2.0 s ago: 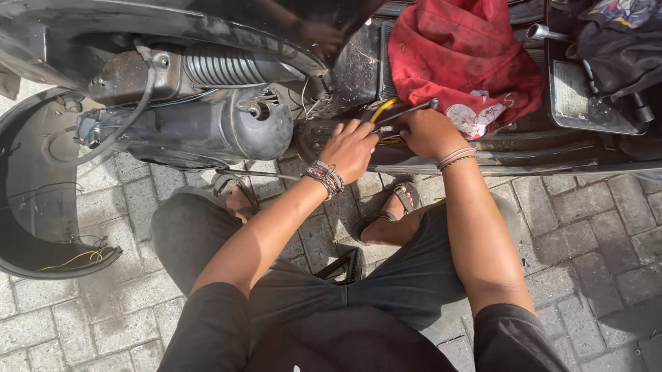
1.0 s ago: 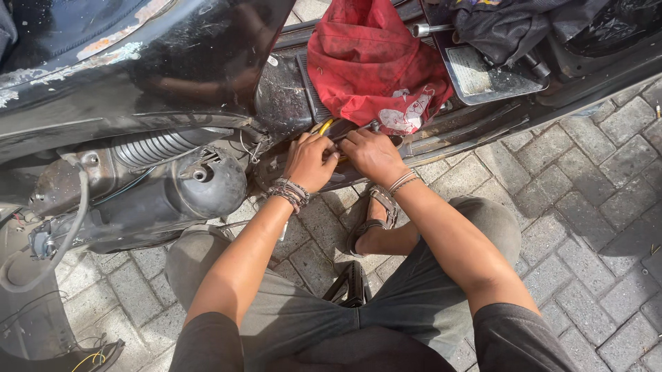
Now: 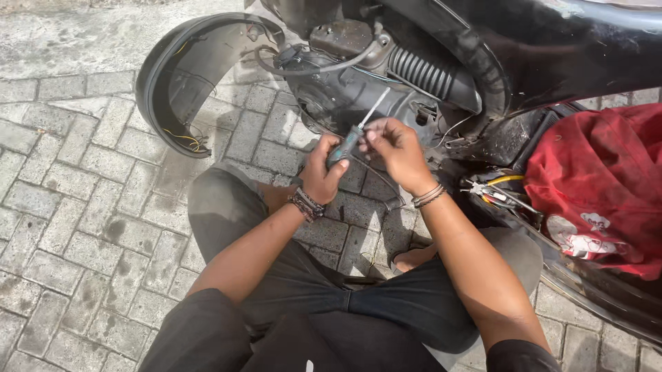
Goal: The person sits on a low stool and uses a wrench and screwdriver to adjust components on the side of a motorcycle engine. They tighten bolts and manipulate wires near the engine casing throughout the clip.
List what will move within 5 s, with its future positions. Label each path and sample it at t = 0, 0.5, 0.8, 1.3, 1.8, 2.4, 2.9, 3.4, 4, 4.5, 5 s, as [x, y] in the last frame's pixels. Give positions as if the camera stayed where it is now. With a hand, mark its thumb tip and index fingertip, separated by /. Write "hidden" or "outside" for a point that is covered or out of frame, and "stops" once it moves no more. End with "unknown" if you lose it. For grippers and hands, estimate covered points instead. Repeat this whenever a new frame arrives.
screwdriver with dark and teal handle: [355, 132] [309, 138] [313, 133] [315, 136] [303, 129] [302, 134] [306, 137] [305, 133] [305, 135] [307, 134] [312, 137]
left hand: [345, 159]/[344, 149] [304, 163]/[294, 150] [311, 160]/[297, 148] [311, 161]/[299, 151] [296, 151]/[287, 141] [304, 152]/[289, 159] [304, 153]/[287, 140] [285, 143]/[281, 137] [300, 150]/[291, 140] [293, 145]/[293, 142] [312, 151]/[296, 136]
right hand: [369, 133]/[367, 130] [316, 127]/[320, 112] [317, 123]/[321, 109] [319, 127]/[322, 115] [308, 131]/[305, 119] [297, 128]/[299, 122] [302, 129]/[308, 126] [303, 136]/[304, 122] [302, 128]/[305, 128] [303, 137]/[305, 129] [307, 136]/[311, 130]

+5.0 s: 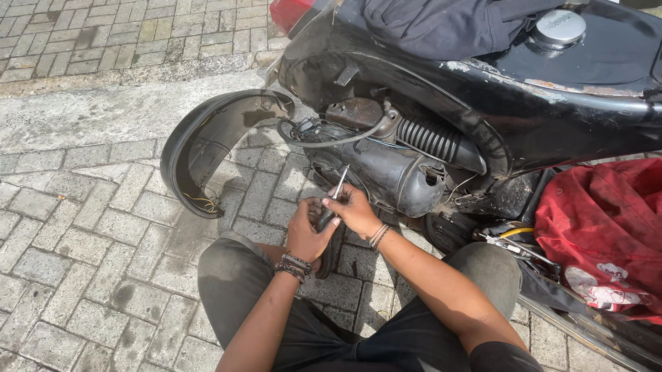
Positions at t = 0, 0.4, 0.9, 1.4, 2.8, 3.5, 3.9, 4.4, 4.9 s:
left hand: [334, 215]/[317, 201] [325, 212]/[307, 197] [324, 211]/[314, 198] [323, 210]/[317, 196] [322, 209]/[308, 193] [305, 208]/[307, 199] [319, 213]/[318, 202] [308, 208]/[309, 199] [317, 213]/[309, 200]
right hand: [326, 200]/[329, 194] [322, 200]/[325, 197] [322, 199]/[326, 200] [320, 198]/[321, 200] [316, 198]/[320, 205] [320, 201]/[320, 200] [320, 201]/[320, 201] [319, 198]/[321, 201] [318, 198]/[322, 206]

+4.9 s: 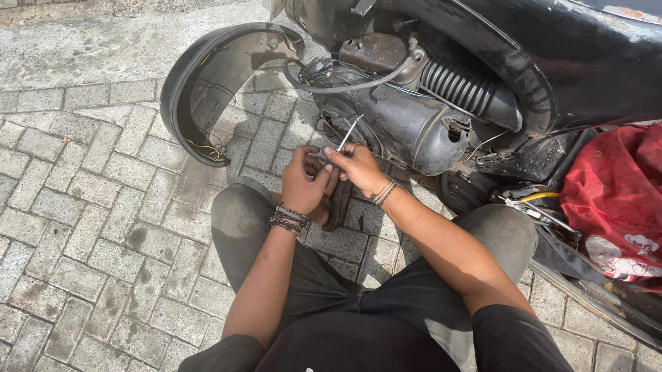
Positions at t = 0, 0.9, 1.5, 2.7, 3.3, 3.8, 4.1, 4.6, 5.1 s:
screwdriver with dark and teal handle: [336, 154] [341, 154] [354, 167] [579, 221] [540, 218] [576, 223] [608, 227] [600, 224] [597, 222]
left hand: [325, 165]/[316, 151] [328, 130]/[328, 128] [348, 119]/[349, 127] [538, 229]/[529, 221] [521, 248]/[517, 238] [523, 242]/[524, 238] [530, 234]/[528, 235] [544, 228]/[531, 231] [547, 227]/[542, 222]
right hand: [326, 148]/[331, 157] [333, 150]/[334, 156] [345, 164]/[348, 169] [581, 236]/[581, 223] [560, 253]/[565, 247] [582, 249]/[589, 234] [597, 247]/[605, 244] [590, 244]/[598, 239] [588, 242]/[596, 237]

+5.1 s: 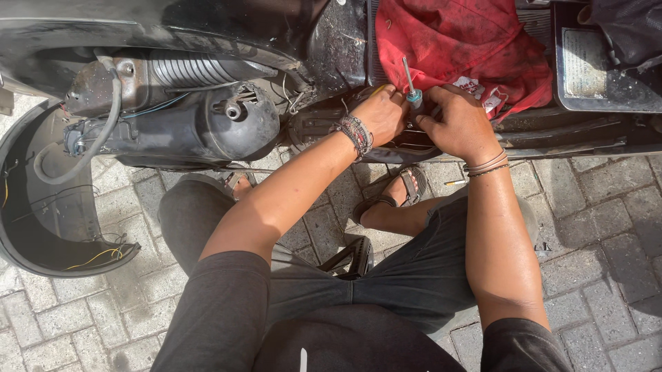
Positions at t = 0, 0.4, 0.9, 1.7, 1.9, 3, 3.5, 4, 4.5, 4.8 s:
screwdriver with dark and teal handle: [414, 97] [418, 96] [421, 93] [424, 89] [420, 88] [420, 88] [411, 94] [358, 89] [365, 129] [357, 114]
left hand: [398, 119]/[394, 116] [409, 127]/[409, 117] [408, 130]/[412, 113] [392, 115]/[392, 107] [398, 119]/[400, 110] [400, 114]/[398, 116] [385, 112]/[390, 102] [363, 84]/[374, 94] [374, 130]/[372, 131] [369, 115]/[371, 119]
right hand: [418, 121]/[423, 110] [422, 120]/[428, 113] [426, 118]/[430, 110] [430, 113]/[432, 102] [425, 114]/[427, 100] [424, 114]/[428, 100] [415, 120]/[421, 109] [397, 130]/[397, 130] [400, 137]/[400, 140] [382, 133]/[402, 134]

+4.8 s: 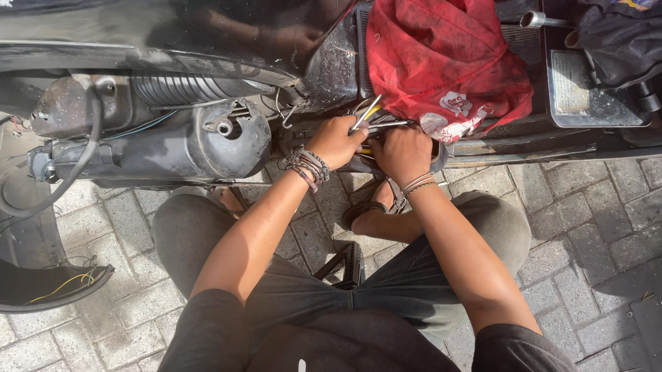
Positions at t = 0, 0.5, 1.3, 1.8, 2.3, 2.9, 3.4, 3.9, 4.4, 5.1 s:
screwdriver with dark and teal handle: [352, 130] [329, 116] [304, 157] [307, 155] [313, 154] stops
left hand: [365, 132]/[365, 134] [343, 116]/[353, 112] [305, 166]/[304, 147] [310, 171]/[305, 145] [321, 159]/[306, 151] [306, 160]/[305, 152] [314, 163]/[311, 156] [320, 168]/[316, 154] [357, 195]/[372, 173] [364, 188]/[368, 175]
right hand: [374, 145]/[393, 146] [372, 141]/[389, 141] [331, 174]/[328, 175] [328, 161]/[323, 167] [320, 182]/[325, 173] [330, 178]/[337, 164] [332, 181]/[339, 167] [357, 199]/[361, 187] [417, 195]/[412, 186] [403, 169]/[409, 155]

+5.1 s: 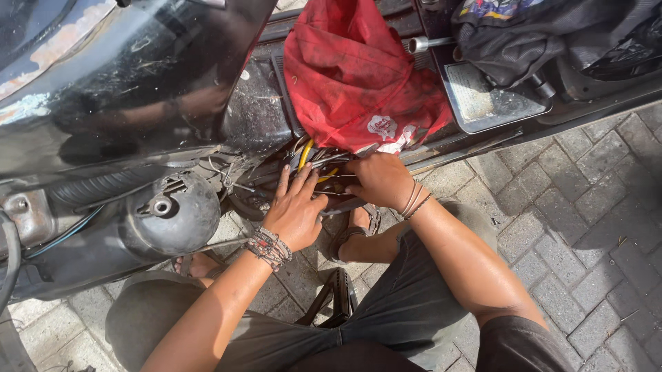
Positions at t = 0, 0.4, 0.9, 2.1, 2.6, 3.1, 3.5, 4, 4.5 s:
Y-shaped socket wrench with green hub: [537, 82] [537, 82] [537, 82] [537, 82] [556, 46] [276, 185] [241, 219] [245, 231] [240, 208]
dark cloth with colourful print: [538, 36] [538, 36] [526, 18] [520, 8] outside outside outside hidden hidden
left hand: [319, 219]/[320, 205] [327, 224]/[327, 204] [347, 199]/[350, 170] [521, 41]/[514, 32] [530, 19]/[512, 27] [200, 190]/[218, 189] [176, 225]/[182, 214] [189, 253]/[173, 237] [207, 218]/[195, 201]
right hand: [352, 191]/[354, 175] [373, 163]/[375, 148] [540, 52]/[568, 5] [618, 41]/[611, 8] outside [284, 179]/[266, 175] [228, 221]/[222, 213] [212, 224]/[228, 249] [240, 182]/[221, 185]

